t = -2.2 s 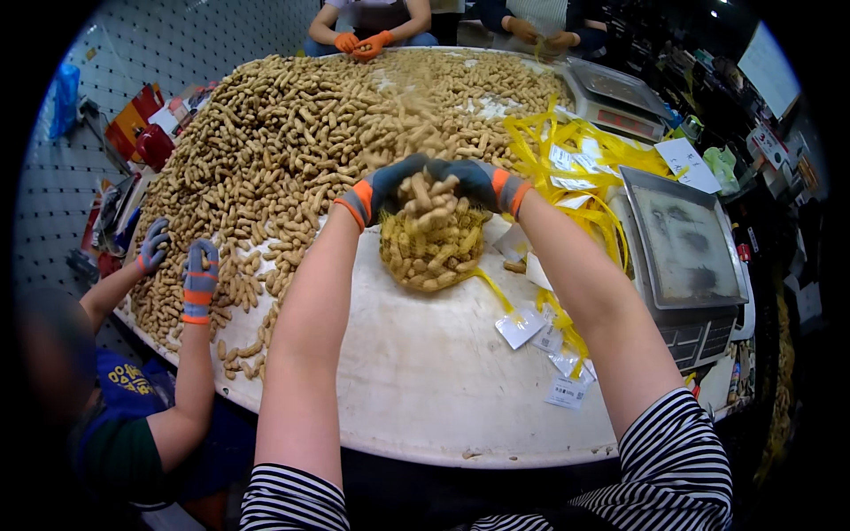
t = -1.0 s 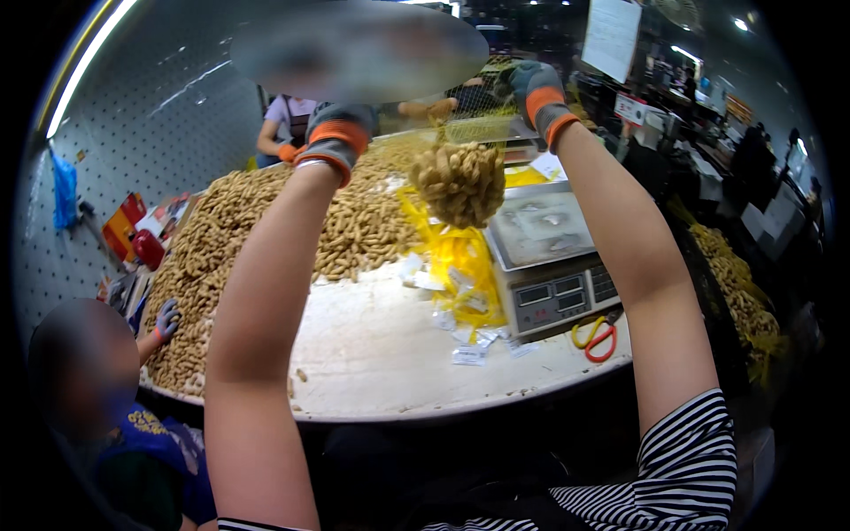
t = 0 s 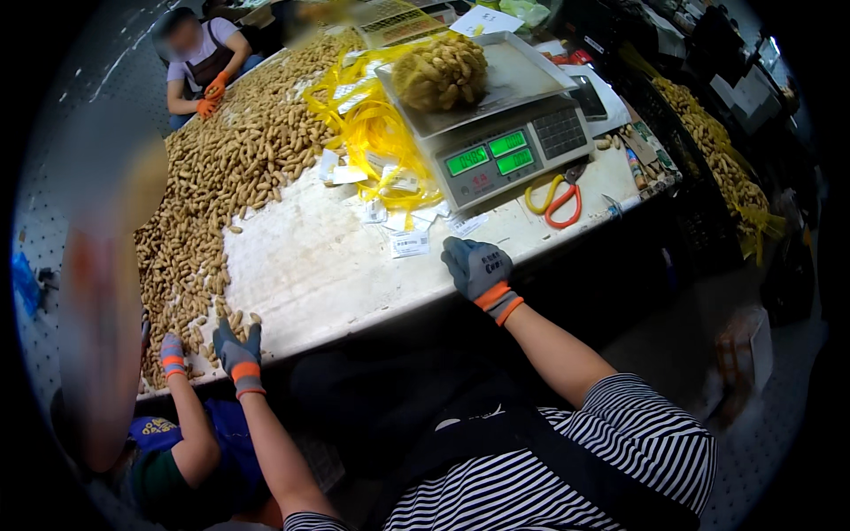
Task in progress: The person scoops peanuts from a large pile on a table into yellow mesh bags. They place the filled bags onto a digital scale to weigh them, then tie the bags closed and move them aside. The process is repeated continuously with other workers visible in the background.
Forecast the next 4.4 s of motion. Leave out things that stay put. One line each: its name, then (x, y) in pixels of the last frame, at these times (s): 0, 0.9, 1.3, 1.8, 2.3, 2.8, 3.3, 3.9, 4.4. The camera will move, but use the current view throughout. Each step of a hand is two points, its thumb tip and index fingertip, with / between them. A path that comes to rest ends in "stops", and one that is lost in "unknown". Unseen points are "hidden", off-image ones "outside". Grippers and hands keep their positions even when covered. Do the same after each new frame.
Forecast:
yellow mesh bag of peanuts: (440, 74) (440, 74) (440, 74) (440, 74) (440, 74) (416, 85) (428, 109) (435, 78) (442, 83)
handful of peanuts: hidden hidden hidden hidden (204, 228) (371, 37) hidden hidden hidden
left hand: (255, 326)/(223, 318) (245, 266)/(208, 271) (239, 257)/(218, 254) (237, 265)/(222, 266) (186, 209)/(198, 197) (364, 73)/(364, 27) (428, 77)/(434, 72) (401, 3)/(386, 16) outside
right hand: (448, 259)/(455, 256) (465, 256)/(462, 244) (471, 260)/(465, 247) (462, 259)/(461, 250) (376, 89)/(459, 12) (425, 43)/(437, 47) (447, 70)/(445, 67) (527, 18)/(508, 21) outside/(504, 0)

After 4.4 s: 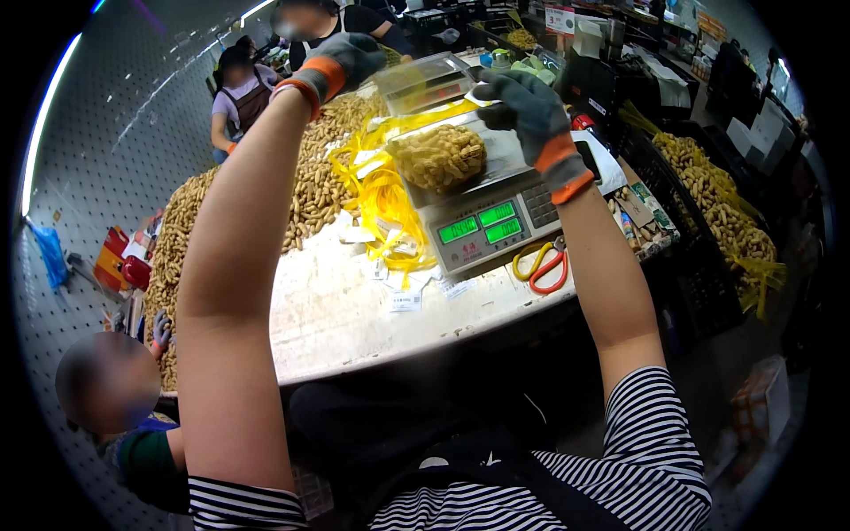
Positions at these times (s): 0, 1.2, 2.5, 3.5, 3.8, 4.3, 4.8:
yellow mesh bag of peanuts: (441, 157) (459, 145) (328, 320) (335, 312) (348, 305) (368, 348) (352, 298)
left hand: (381, 56)/(373, 54) (321, 374)/(320, 364) (334, 309)/(353, 303) (367, 330)/(368, 326) (344, 326)/(337, 327) (319, 334)/(321, 325) (333, 347)/(338, 338)
right hand: (493, 78)/(483, 81) (432, 94)/(452, 92) (439, 321)/(413, 314) (398, 386)/(395, 384) (390, 341)/(398, 334) (355, 313)/(348, 313) (340, 357)/(327, 354)

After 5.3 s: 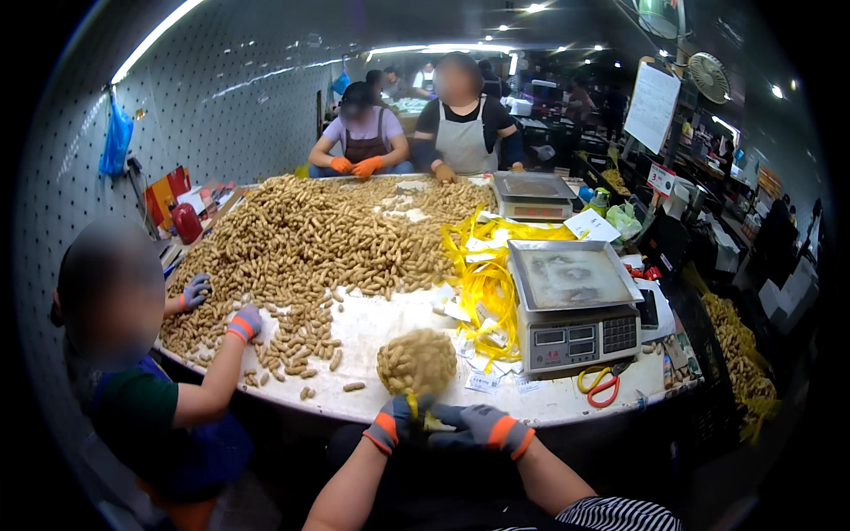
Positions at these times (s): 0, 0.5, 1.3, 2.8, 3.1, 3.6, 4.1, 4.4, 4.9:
yellow mesh bag of peanuts: (417, 364) (426, 362) (422, 361) (431, 352) (440, 351) (430, 351) stops
left hand: (432, 395)/(435, 393) (434, 406)/(434, 407) (435, 386)/(442, 392) (438, 380)/(438, 368) (452, 382)/(442, 351) (437, 374)/(435, 366) (434, 375)/(439, 370) (441, 370)/(443, 366) (438, 369)/(441, 364)
right hand: (441, 427)/(444, 408) (428, 403)/(434, 376) (447, 390)/(446, 372) (417, 428)/(422, 422) (422, 423)/(430, 438) (539, 288)/(569, 279) (533, 259)/(562, 255) (485, 252)/(481, 270) (507, 251)/(521, 257)

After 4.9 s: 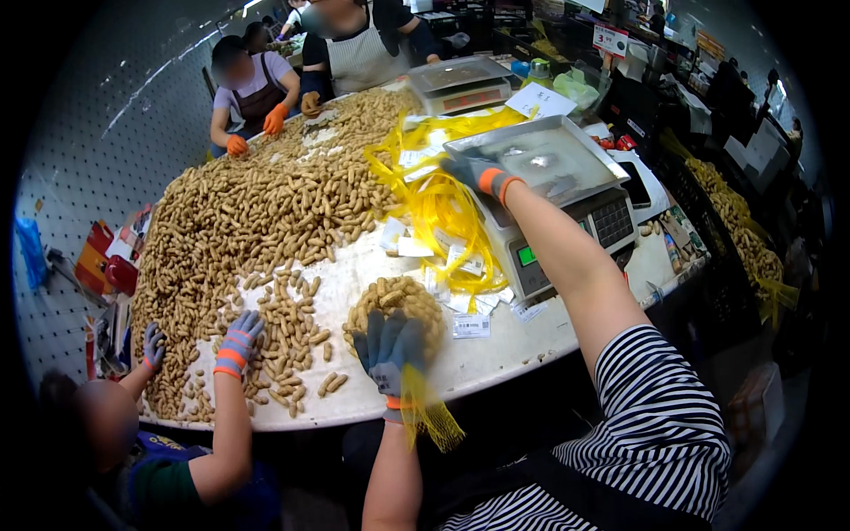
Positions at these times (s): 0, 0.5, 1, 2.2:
right hand: (440, 158)/(459, 158) (466, 139)/(494, 139) (521, 143)/(535, 145) (456, 180)/(449, 195)

